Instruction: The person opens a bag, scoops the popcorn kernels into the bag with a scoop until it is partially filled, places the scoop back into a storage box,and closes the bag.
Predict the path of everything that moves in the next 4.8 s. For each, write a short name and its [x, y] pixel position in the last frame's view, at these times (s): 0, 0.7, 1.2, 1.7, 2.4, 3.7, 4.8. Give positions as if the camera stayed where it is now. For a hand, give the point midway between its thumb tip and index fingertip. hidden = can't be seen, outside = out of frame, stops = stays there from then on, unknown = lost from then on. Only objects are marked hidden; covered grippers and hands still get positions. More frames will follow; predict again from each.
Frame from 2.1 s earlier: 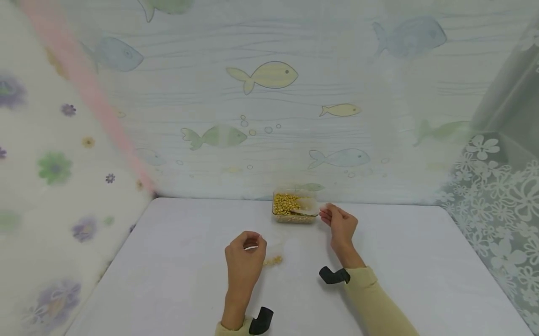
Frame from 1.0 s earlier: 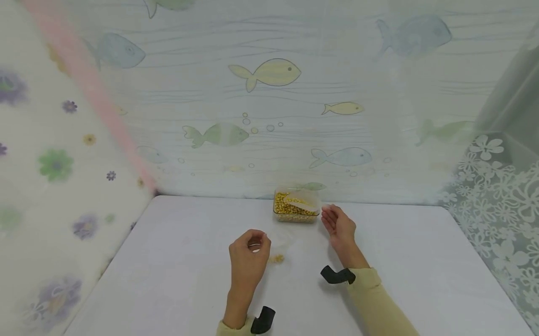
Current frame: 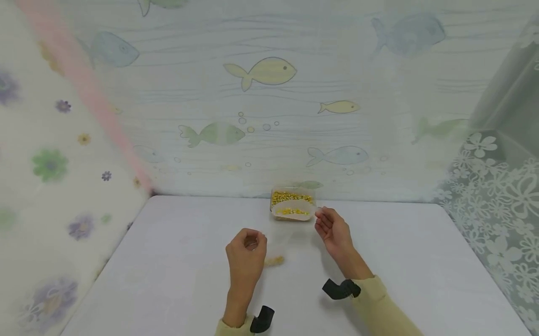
translucent plastic scoop: [294, 210] [293, 223] [288, 225] [288, 228] [311, 210] [310, 203] [306, 204]
right hand: [321, 208] [315, 210] [307, 213] [304, 217] [327, 206] [324, 198] [323, 202]

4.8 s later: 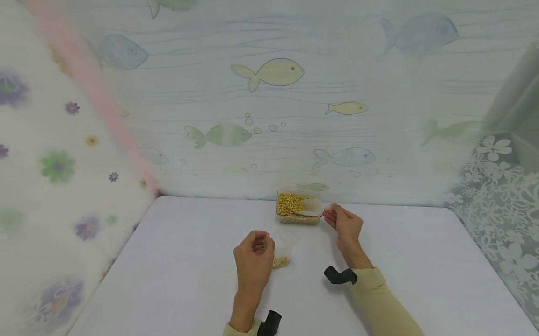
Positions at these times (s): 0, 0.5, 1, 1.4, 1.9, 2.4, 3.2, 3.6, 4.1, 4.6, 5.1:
translucent plastic scoop: [312, 206] [311, 205] [311, 204] [310, 201] [311, 199] [311, 200] [306, 206] [302, 214] [301, 224] [296, 226] [295, 226]
right hand: [330, 204] [331, 203] [331, 204] [332, 203] [334, 204] [335, 205] [333, 203] [326, 204] [322, 209] stops

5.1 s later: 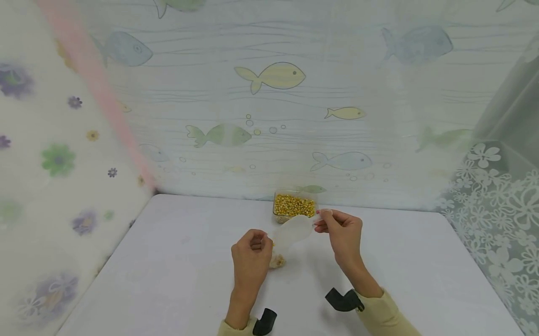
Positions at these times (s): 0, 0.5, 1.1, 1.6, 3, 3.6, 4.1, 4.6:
translucent plastic scoop: [294, 230] [294, 231] [318, 206] [318, 203] [304, 208] stops
right hand: [317, 211] [315, 213] [344, 192] [338, 194] [322, 208] [326, 210] stops

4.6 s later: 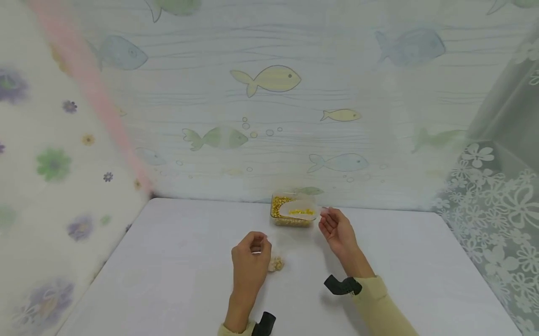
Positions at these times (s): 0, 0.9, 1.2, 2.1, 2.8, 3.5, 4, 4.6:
translucent plastic scoop: [300, 209] [298, 234] [297, 234] [297, 232] [314, 206] [309, 208] stops
right hand: [326, 209] [318, 221] [319, 219] [319, 216] [323, 199] [320, 200] [323, 203] [324, 206]

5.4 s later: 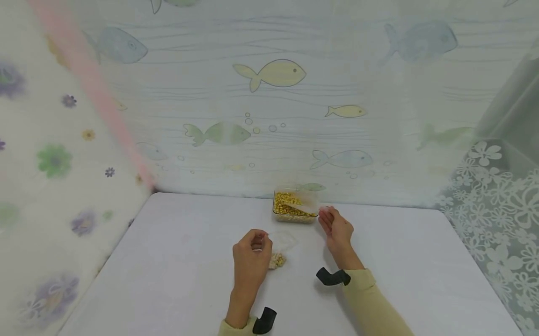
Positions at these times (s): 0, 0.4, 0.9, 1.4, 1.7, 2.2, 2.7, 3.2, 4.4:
translucent plastic scoop: [304, 203] [301, 201] [298, 212] [302, 230] [300, 235] [297, 236] [296, 237] [294, 239] [311, 208]
right hand: [326, 206] [327, 206] [324, 214] [327, 220] [325, 224] [323, 221] [319, 222] [318, 225] [335, 205]

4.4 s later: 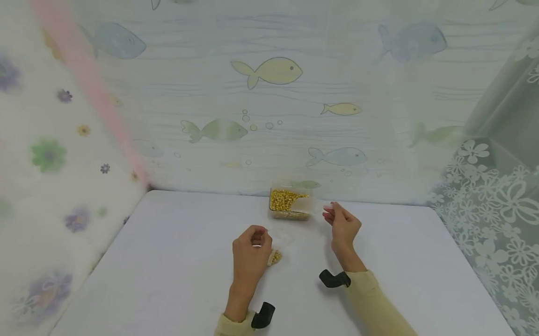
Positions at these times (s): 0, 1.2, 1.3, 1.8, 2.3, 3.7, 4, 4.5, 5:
translucent plastic scoop: [307, 205] [296, 204] [297, 204] [300, 200] [300, 199] [297, 215] [296, 228] [293, 233] [292, 235]
right hand: [330, 202] [312, 205] [312, 205] [319, 206] [323, 207] [325, 215] [321, 222] [316, 223] [313, 224]

